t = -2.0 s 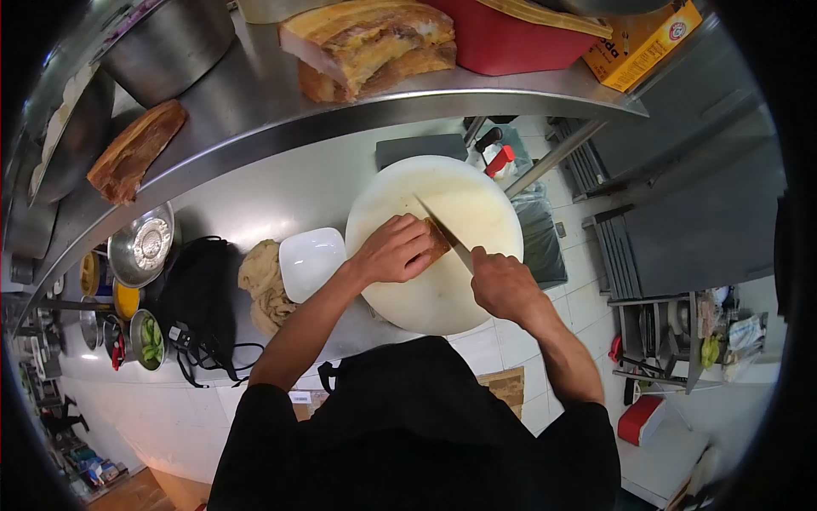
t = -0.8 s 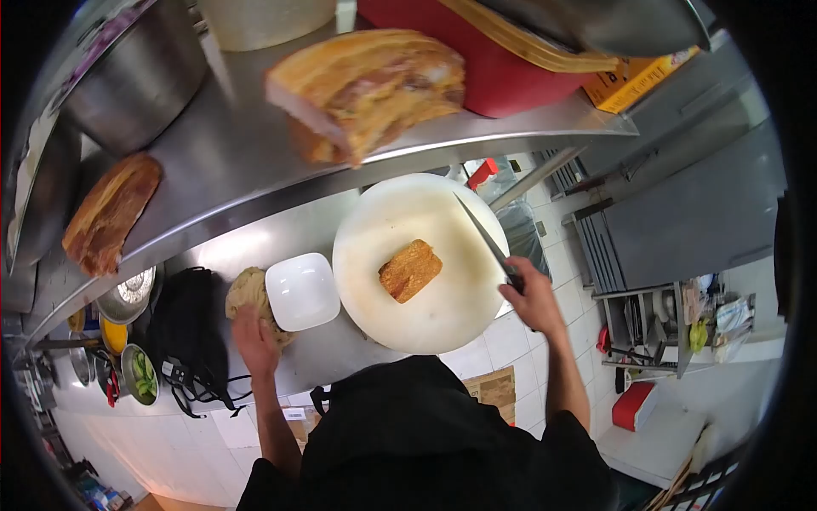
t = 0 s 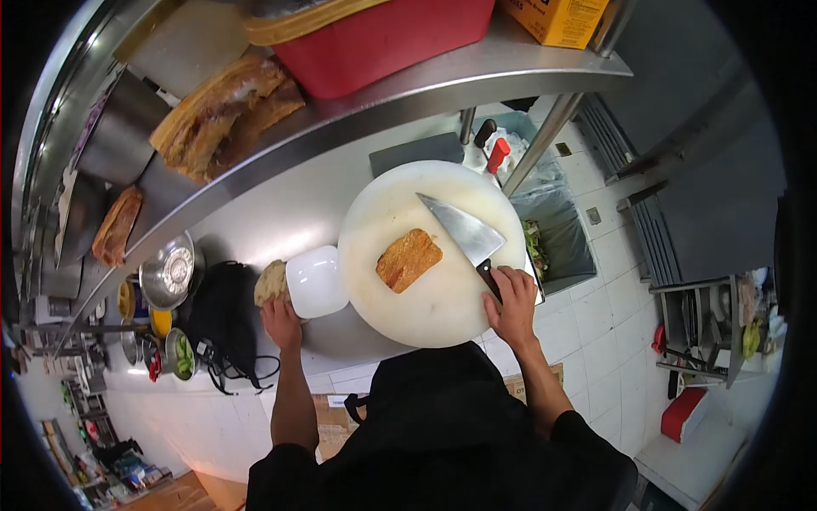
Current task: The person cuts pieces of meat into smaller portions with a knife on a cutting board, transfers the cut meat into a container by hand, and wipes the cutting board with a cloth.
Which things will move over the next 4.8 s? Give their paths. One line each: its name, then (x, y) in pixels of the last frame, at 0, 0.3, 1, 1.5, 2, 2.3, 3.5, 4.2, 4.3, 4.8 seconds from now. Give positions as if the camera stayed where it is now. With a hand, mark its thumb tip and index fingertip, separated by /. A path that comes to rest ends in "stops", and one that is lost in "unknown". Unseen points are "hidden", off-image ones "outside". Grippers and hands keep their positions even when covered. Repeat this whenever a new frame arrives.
black-handled wide knife: (470, 239) (471, 238) (557, 287) hidden hidden hidden hidden hidden hidden hidden
red-handled long knife: (497, 157) (497, 157) (497, 157) (497, 157) (553, 154) (621, 218) (443, 273) (412, 240) (450, 235) (488, 225)
left hand: (287, 305)/(281, 293) (284, 300)/(278, 294) (284, 302)/(276, 293) (285, 303)/(276, 294) (285, 303)/(276, 295) (284, 302)/(273, 294) (411, 271)/(409, 263) (404, 275)/(404, 260) (320, 301)/(326, 265) (287, 295)/(277, 279)
right hand: (487, 296)/(494, 270) (493, 290)/(494, 264) (578, 310)/(578, 297) (522, 143)/(532, 146) (593, 138)/(596, 136) (611, 284)/(617, 261) (484, 334)/(484, 318) (452, 282)/(458, 273) (480, 269)/(484, 257) (504, 282)/(497, 260)

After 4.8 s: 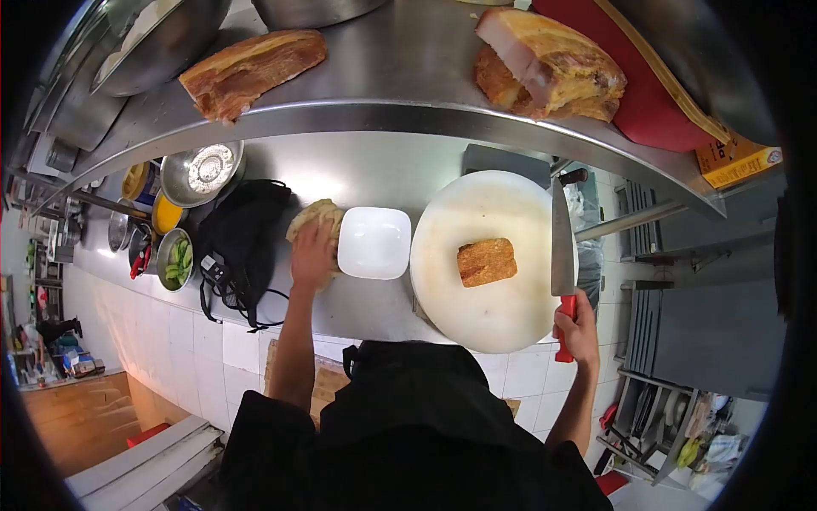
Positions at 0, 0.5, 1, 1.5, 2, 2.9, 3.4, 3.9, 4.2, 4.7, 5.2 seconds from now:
red-handled long knife: (563, 262) (554, 265) (556, 270) (558, 270) (559, 268) (558, 266) (559, 267) (560, 269) (558, 286) (546, 295) (501, 300)
small block of roast pork belly: (486, 262) (486, 262) (486, 262) (510, 271) (475, 267) (475, 267) (475, 267) (475, 267) (481, 268) (481, 268) (489, 267)
left hand: (330, 242)/(326, 221) (326, 236)/(317, 212) (365, 208)/(348, 179) (515, 288)/(531, 245) (437, 291)/(420, 230) (326, 234)/(324, 224) (332, 227)/(321, 216) (430, 245)/(432, 210) (473, 296)/(488, 263) (462, 286)/(471, 263) (473, 283)/(474, 279)
right hand: (558, 316)/(559, 295) (550, 312)/(553, 289) (550, 312)/(553, 290) (550, 313)/(553, 292) (549, 310)/(551, 289) (551, 310)/(551, 291) (551, 307)/(552, 290) (550, 307)/(552, 294) (549, 327)/(552, 309) (538, 342)/(549, 327) (507, 372)/(514, 358)

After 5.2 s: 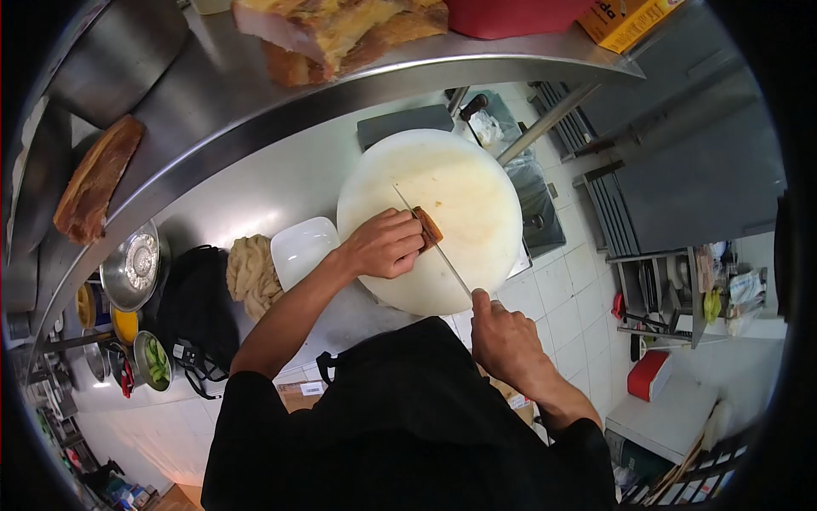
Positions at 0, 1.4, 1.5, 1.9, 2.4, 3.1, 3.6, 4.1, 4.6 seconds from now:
red-handled long knife: (446, 258) (463, 240) (484, 239) (427, 252) (415, 240) (425, 256) (419, 243) (411, 236) (416, 243)
small block of roast pork belly: (420, 231) (400, 242) (400, 242) (400, 242) (406, 241) (405, 238) (397, 245) stops
left hand: (411, 254)/(410, 250) (358, 258)/(364, 241) (282, 261)/(279, 243) (305, 253)/(299, 239) (395, 256)/(398, 245) (396, 261)/(398, 245) (255, 279)/(251, 270) (268, 279)/(258, 260) (283, 258)/(281, 247)
right hand: (484, 324)/(484, 308) (482, 284)/(488, 274) (499, 291)/(504, 277) (453, 303)/(464, 297) (432, 286)/(444, 276) (441, 298)/(458, 288) (445, 292)/(449, 254) (448, 295)/(447, 257) (437, 293)/(443, 262)

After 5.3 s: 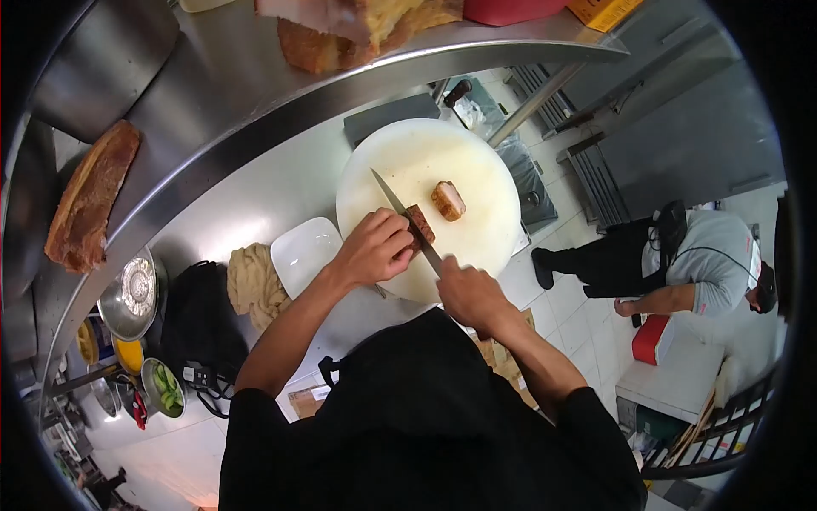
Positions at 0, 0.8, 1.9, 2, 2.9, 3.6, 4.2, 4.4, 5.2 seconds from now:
red-handled long knife: (423, 241) (430, 240) (441, 243) (443, 238) (472, 226) (433, 245) (434, 240) (416, 217) (423, 228)
small block of roast pork belly: (412, 231) (426, 226) (426, 226) (426, 226) (426, 226) (426, 219) (426, 217) stops
left hand: (405, 252)/(405, 244) (426, 175)/(435, 161) (377, 227)/(367, 187) (385, 269)/(361, 218) (266, 302)/(254, 290) (404, 247)/(408, 235) stops
right hand: (442, 282)/(449, 274) (446, 279)/(450, 272) (469, 282)/(479, 276) (472, 277)/(481, 270) (496, 280)/(499, 267) (468, 296)/(471, 286) (470, 295)/(476, 286) (452, 270)/(457, 260) (447, 267)/(451, 261)

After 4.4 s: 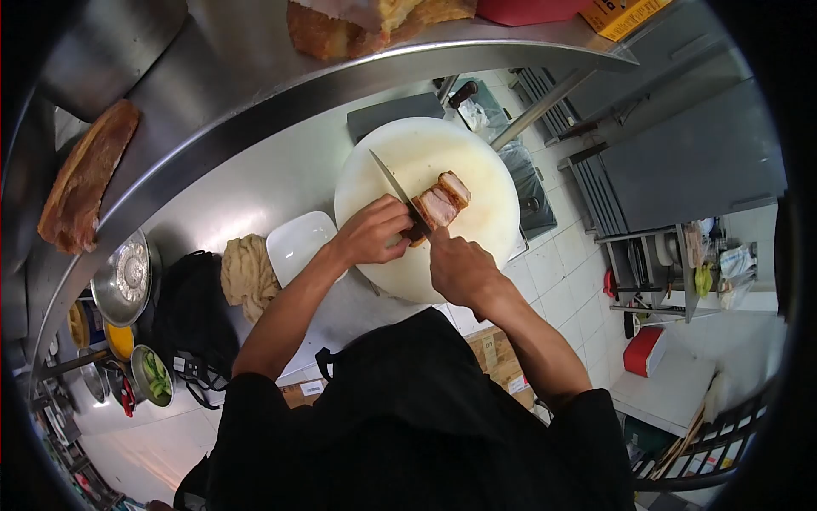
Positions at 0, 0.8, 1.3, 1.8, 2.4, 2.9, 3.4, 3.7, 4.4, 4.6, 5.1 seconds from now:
red-handled long knife: (416, 215) (422, 227) (417, 221) (418, 223) (424, 231) (426, 230) (465, 229) (518, 250) (507, 275) (507, 262) (505, 255)
left hand: (404, 243)/(408, 230) (398, 241)/(402, 229) (240, 264)/(235, 248) (267, 287)/(259, 273) (460, 163)/(475, 137) (462, 177)/(478, 145) (381, 169)/(367, 103) (236, 284)/(224, 261) (394, 165)/(376, 162) (445, 180)/(418, 164) (440, 197)/(416, 167)
right hand: (450, 270)/(455, 260) (445, 267)/(449, 261) (437, 273)/(447, 265) (441, 278)/(449, 268) (439, 270)/(450, 267) (438, 270)/(444, 263) (479, 285)/(490, 273) (527, 291)/(530, 295) (530, 303)/(533, 307) (526, 292)/(530, 291) (538, 295)/(545, 288)

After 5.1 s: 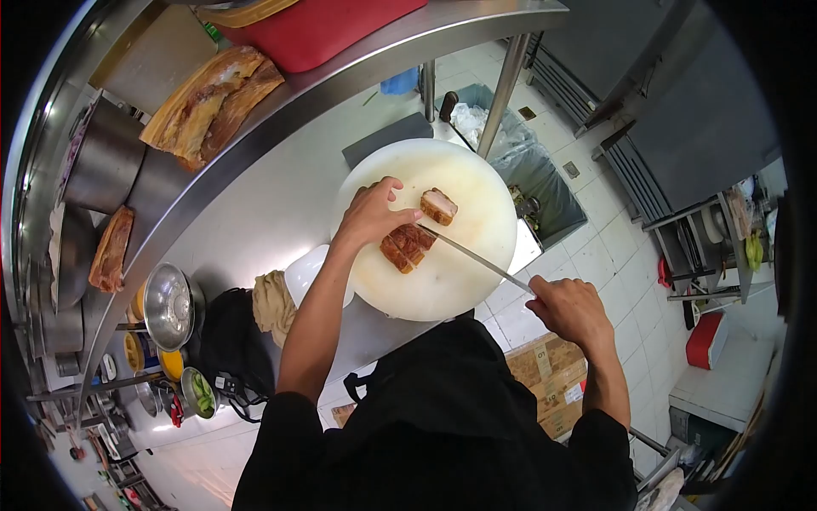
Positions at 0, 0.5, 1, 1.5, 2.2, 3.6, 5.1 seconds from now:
red-handled long knife: (492, 266) (527, 287) (513, 270) (514, 257) (522, 263) (484, 214) (493, 225)
left hand: (417, 217)/(395, 191) (420, 210)/(430, 175) (417, 225)/(424, 209) (421, 215)/(442, 182) (421, 215)/(434, 208) (291, 309)/(279, 298) (285, 318)/(278, 306)
right hand: (532, 305)/(541, 296) (549, 319)/(554, 321) (534, 298)/(538, 303) (541, 290)/(553, 284) (546, 299)/(558, 303) (516, 263)/(508, 235) (530, 268)/(523, 244)

